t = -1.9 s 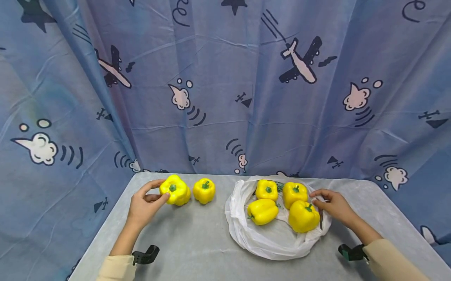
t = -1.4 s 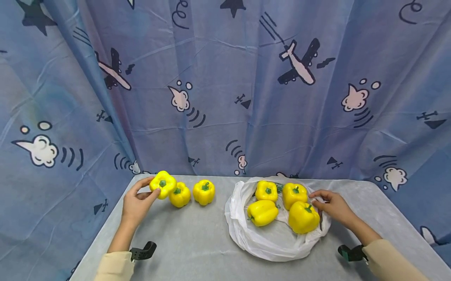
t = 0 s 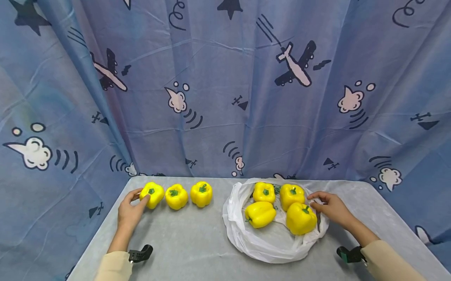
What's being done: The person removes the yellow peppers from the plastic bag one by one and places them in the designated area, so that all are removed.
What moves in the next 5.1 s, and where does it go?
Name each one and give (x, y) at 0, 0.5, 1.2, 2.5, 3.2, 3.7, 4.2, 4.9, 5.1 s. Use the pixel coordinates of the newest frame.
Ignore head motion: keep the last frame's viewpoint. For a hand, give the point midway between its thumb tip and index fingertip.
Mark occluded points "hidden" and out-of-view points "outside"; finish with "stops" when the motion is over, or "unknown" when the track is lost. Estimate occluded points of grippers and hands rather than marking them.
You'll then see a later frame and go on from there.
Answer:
left hand: (153, 191) (151, 193) (152, 193) (177, 194) (213, 197) (237, 200) (256, 207) (267, 212) (267, 213)

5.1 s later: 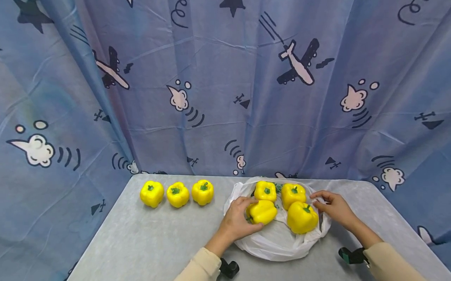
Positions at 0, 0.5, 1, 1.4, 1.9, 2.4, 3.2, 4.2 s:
yellow bell pepper: (263, 212) (262, 212) (262, 212) (263, 212) (261, 212) (245, 208) (219, 204) (210, 210)
left hand: (268, 212) (267, 212) (267, 211) (268, 211) (266, 210) (250, 207) (224, 202) (215, 207)

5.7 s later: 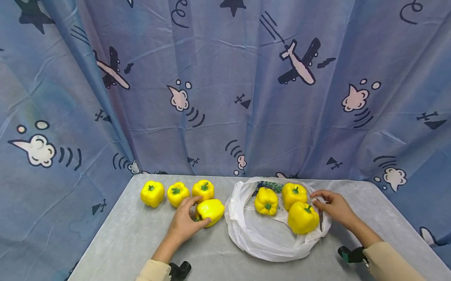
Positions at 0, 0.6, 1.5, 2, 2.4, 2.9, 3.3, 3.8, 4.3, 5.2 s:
yellow bell pepper: (266, 201) (266, 201) (266, 201) (266, 201) (267, 202) (267, 202) (269, 203) (267, 206) (264, 210) (253, 212)
left hand: (214, 207) (231, 197) (268, 200) (276, 199) (277, 197) (276, 198) (277, 199) (275, 201) (273, 206) (261, 208)

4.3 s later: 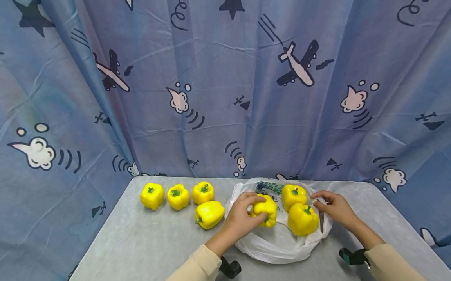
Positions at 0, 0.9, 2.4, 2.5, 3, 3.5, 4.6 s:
yellow bell pepper: (264, 211) (253, 213) (198, 199) (193, 200) (182, 205) (182, 213) (182, 221)
left hand: (273, 207) (261, 209) (205, 197) (201, 197) (189, 202) (188, 208) (189, 216)

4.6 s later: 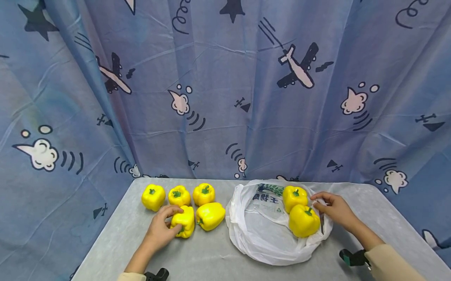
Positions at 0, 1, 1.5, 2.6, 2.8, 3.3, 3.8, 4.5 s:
left hand: (190, 218) (206, 202) (224, 199) (272, 206) (281, 209) (299, 215) (310, 219) (310, 218)

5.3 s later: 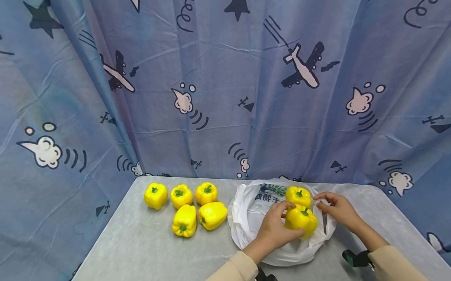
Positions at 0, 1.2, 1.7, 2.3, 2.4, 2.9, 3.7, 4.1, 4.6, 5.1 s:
yellow bell pepper: (301, 222) (275, 219) (261, 215) (237, 208) (232, 206) (207, 201) (165, 204) (162, 207) (163, 211) (163, 212)
left hand: (307, 219) (280, 216) (265, 213) (239, 205) (234, 204) (209, 199) (169, 202) (165, 205) (166, 207) (166, 209)

